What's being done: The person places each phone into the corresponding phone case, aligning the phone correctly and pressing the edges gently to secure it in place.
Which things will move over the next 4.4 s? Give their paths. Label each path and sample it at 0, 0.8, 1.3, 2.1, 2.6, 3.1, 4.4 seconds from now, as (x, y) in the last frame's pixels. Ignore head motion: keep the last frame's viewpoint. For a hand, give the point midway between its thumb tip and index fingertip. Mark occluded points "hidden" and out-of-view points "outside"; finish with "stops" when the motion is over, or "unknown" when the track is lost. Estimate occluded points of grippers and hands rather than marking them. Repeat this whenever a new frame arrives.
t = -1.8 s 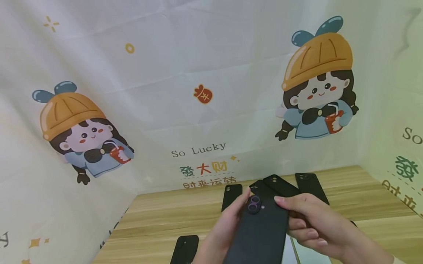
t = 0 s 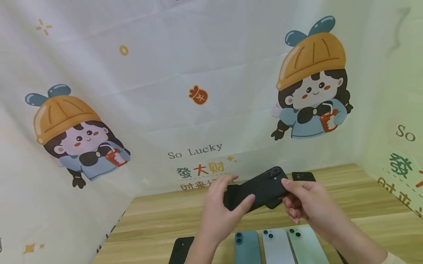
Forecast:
pink phone in a black case: (258, 191) (237, 229) (221, 244) (217, 248) stops
blue phone: (247, 249) (247, 249) (247, 249) (247, 249) (247, 249) (248, 243) (268, 218)
left hand: (240, 181) (238, 203) (219, 229) (242, 237) (251, 238) (246, 231) (249, 202)
right hand: (271, 185) (263, 209) (262, 222) (258, 229) (258, 233) (256, 239) (258, 208)

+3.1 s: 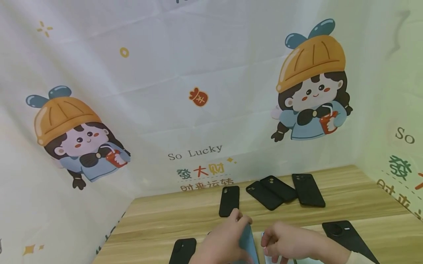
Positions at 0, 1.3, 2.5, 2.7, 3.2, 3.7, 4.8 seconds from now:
blue phone: (248, 246) (268, 221) (266, 219) (268, 214) (273, 206) (267, 214) (266, 222)
black phone case: (229, 201) (229, 201) (231, 197) (237, 192) (257, 203) (267, 213) (268, 221)
left hand: (246, 232) (249, 203) (231, 201) (233, 192) (249, 198) (249, 201) (250, 209)
right hand: (256, 240) (258, 210) (258, 209) (259, 205) (265, 194) (257, 194) (267, 215)

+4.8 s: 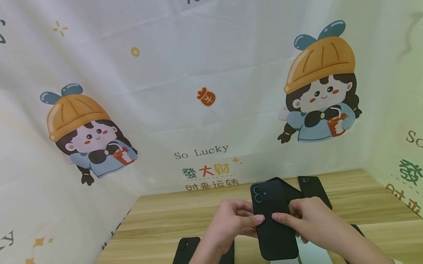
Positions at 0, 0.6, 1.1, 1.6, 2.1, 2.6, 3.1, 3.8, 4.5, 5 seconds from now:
blue phone: (274, 221) (277, 222) (294, 225) (286, 205) (268, 188) (270, 188) (268, 189) (271, 188) (270, 245) (269, 246)
black phone case: (274, 221) (277, 222) (294, 223) (286, 202) (268, 188) (270, 187) (268, 188) (271, 187) (271, 245) (269, 246)
left hand: (256, 209) (255, 209) (251, 202) (245, 199) (239, 191) (241, 191) (237, 191) (236, 192) (253, 220) (260, 221)
right hand: (273, 215) (274, 210) (269, 199) unknown

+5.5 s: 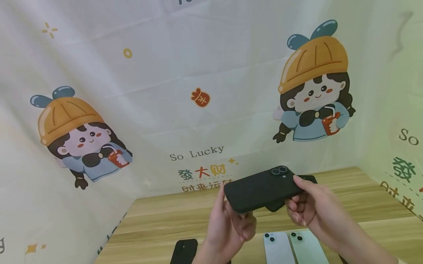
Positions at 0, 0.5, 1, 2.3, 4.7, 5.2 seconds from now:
blue phone: (263, 189) (266, 184) (265, 185) (266, 226) hidden hidden
black phone case: (263, 189) (265, 184) (264, 185) (265, 225) (251, 252) (250, 255)
left hand: (231, 188) (237, 196) (234, 197) (260, 210) (246, 243) (244, 240)
right hand: (281, 184) (278, 182) (278, 182) (262, 208) (263, 240) (260, 236)

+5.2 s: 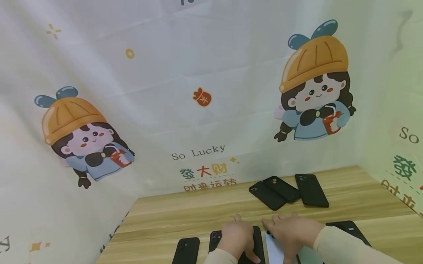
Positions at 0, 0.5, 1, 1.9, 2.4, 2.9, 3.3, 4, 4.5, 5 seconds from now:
white phone: (276, 249) (273, 245) (273, 242) (255, 228) (252, 222) (252, 221) (250, 221) (248, 220) (246, 215) (245, 206)
black phone case: (267, 196) (267, 196) (267, 196) (267, 196) (266, 201) (264, 205) (265, 211) (263, 208) (262, 190) (257, 198)
left hand: (246, 239) (246, 239) (262, 229) (243, 208) (239, 203) (237, 201) (236, 201) (234, 202) (230, 194) (229, 186)
right hand: (261, 235) (261, 237) (260, 236) (263, 195) unknown

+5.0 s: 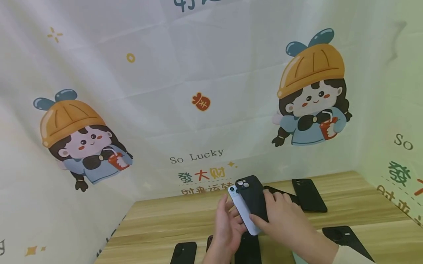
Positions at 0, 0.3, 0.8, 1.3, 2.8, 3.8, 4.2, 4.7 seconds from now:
white phone: (243, 210) (250, 204) (251, 203) (254, 206) (262, 211) (266, 212) (278, 226) (282, 220)
black phone case: (254, 202) (252, 202) (252, 202) (254, 205) (262, 211) (266, 212) (277, 224) (282, 217)
left hand: (227, 190) (235, 188) (243, 190) (242, 191) (248, 195) (249, 194) (248, 199) (249, 202)
right hand: (250, 199) (246, 202) (247, 204) (252, 197) (261, 203) (258, 200) (260, 205) (261, 199)

